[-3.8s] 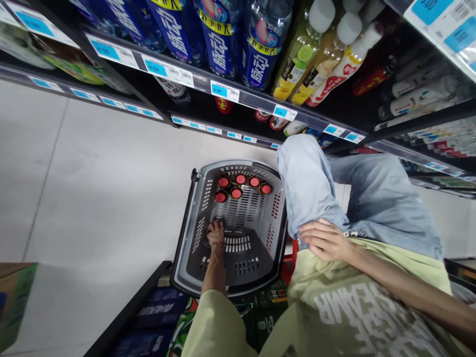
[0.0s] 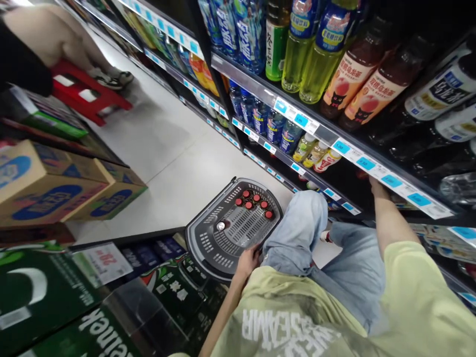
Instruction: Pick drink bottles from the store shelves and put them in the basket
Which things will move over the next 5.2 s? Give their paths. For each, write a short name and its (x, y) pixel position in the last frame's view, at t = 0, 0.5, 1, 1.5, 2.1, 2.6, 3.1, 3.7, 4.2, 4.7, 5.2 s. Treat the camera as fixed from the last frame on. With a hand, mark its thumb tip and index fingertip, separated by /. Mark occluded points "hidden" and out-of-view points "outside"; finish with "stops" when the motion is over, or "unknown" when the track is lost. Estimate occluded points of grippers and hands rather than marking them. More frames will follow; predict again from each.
red drink can with yellow lettering: hidden (356, 199) (338, 280) (344, 290) (335, 290) (340, 291) (339, 292) (340, 283) (341, 293) stops
left hand: (256, 253)/(261, 244) (261, 242)/(265, 238) (322, 285)/(317, 252) (320, 277)/(322, 261) (324, 301)/(323, 266) (328, 304)/(326, 265) (326, 304)/(325, 262) (317, 273)/(322, 262) (317, 279)/(323, 278) (316, 269)/(325, 286) (322, 291)/(328, 281)
right hand: (383, 167)/(366, 176) (351, 194)/(365, 190) (339, 263)/(344, 250) (367, 272)/(353, 258) (352, 268)/(345, 250) (357, 269)/(349, 251) (358, 273)/(347, 251) (346, 280)/(351, 249) (355, 294)/(344, 254) (352, 290)/(343, 251) (349, 289)/(342, 247)

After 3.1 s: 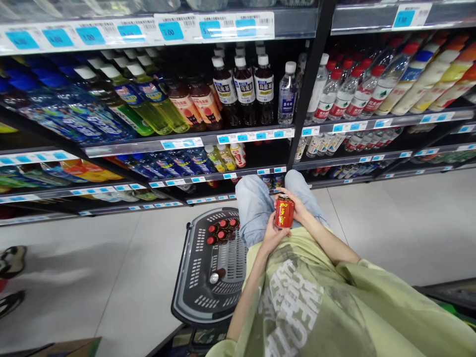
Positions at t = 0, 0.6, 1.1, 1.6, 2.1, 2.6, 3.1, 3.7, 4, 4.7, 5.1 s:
red drink can with yellow lettering: (284, 212) (282, 208) (283, 211) (280, 210) (281, 211) (282, 209) (278, 210) (279, 209) (280, 208) (284, 203) (274, 215)
left hand: (290, 228)/(281, 210) (273, 218)/(280, 212) (274, 220)/(286, 220) (270, 216)/(288, 221) (279, 223)/(287, 217) (280, 220)/(277, 211) (265, 211)/(283, 215) (265, 211)/(284, 216) (271, 214)/(289, 223) (274, 218)/(267, 212) (285, 224)/(268, 211)
right hand: (285, 193)/(277, 189) (283, 203)/(277, 186) (285, 203)/(274, 192) (284, 203)/(274, 191) (283, 204)/(272, 190) (283, 203)/(275, 186) (283, 207)/(272, 189) (282, 206)/(273, 189) (282, 206)/(274, 190) (285, 198)/(278, 186) (269, 219)/(268, 198)

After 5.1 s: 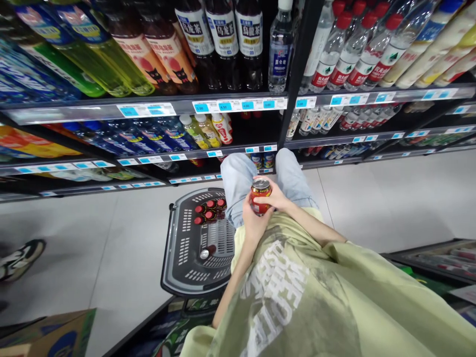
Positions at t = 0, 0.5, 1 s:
red drink can with yellow lettering: (261, 196) (236, 216) (201, 247)
left hand: (272, 206)/(254, 193) (247, 220)/(229, 208) (210, 244)/(193, 245)
right hand: (254, 201)/(254, 179) (288, 175)/(289, 167) (290, 188)/(291, 181)

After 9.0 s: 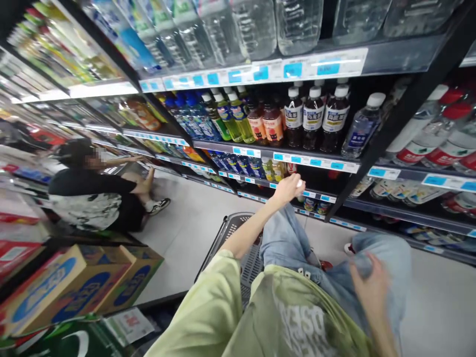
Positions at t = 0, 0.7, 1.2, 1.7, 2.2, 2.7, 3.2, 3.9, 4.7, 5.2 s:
white bottle with red and yellow label: (299, 190) (282, 275) (270, 276) (280, 257) (282, 262) (273, 254) (255, 268) (236, 247) (236, 252) (237, 253)
left hand: (304, 184)/(299, 184) (290, 247)/(277, 254) (257, 241)/(256, 244) (258, 243)/(259, 246) (255, 240)/(252, 247) (246, 243)/(246, 247) (234, 250)/(232, 255) (230, 244)/(229, 245) (233, 252)/(234, 249) unknown
right hand: (350, 260)/(362, 251) (274, 311)/(280, 290) unknown

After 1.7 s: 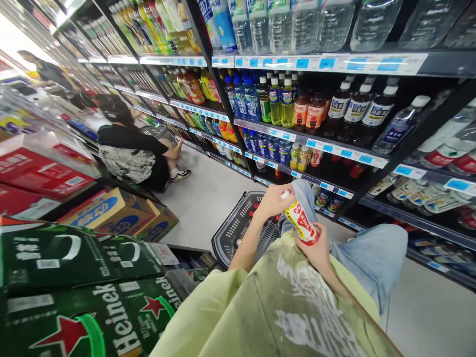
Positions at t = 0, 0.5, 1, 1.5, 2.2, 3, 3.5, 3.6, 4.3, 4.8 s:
white bottle with red and yellow label: (300, 220) (301, 224) (293, 218) (272, 230) (250, 218) (246, 225) (246, 228) (246, 228) (247, 231) (251, 223)
left hand: (292, 196)/(291, 200) (290, 193)/(285, 200) (281, 196)/(279, 200) (264, 205)/(260, 209) (249, 211)/(247, 212) (247, 221)/(248, 219) unknown
right hand: (295, 237)/(311, 225) (319, 224)/(300, 246) (294, 238)/(305, 223) (293, 234)/(289, 236) (295, 227)/(294, 234) (294, 227)/(293, 234) (290, 224)/(289, 233) (290, 225)/(288, 233) (303, 188)/(302, 189) (302, 162)/(311, 154)

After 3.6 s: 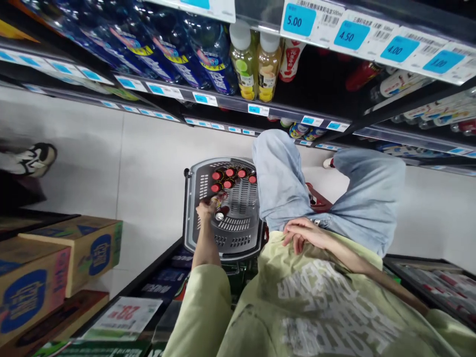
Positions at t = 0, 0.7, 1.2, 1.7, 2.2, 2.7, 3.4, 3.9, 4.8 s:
yellow juice bottle with white cap: (269, 67) (269, 67) (269, 67) (266, 75) (323, 150) (345, 215) (337, 201) (338, 207) (337, 207)
right hand: (286, 228)/(284, 235) (291, 167)/(288, 163) (270, 92)/(285, 61) (254, 71)/(266, 47) (326, 167)/(352, 151) (375, 221)/(379, 204) (371, 184)/(352, 181) (361, 198)/(351, 187) (370, 195)/(349, 191)

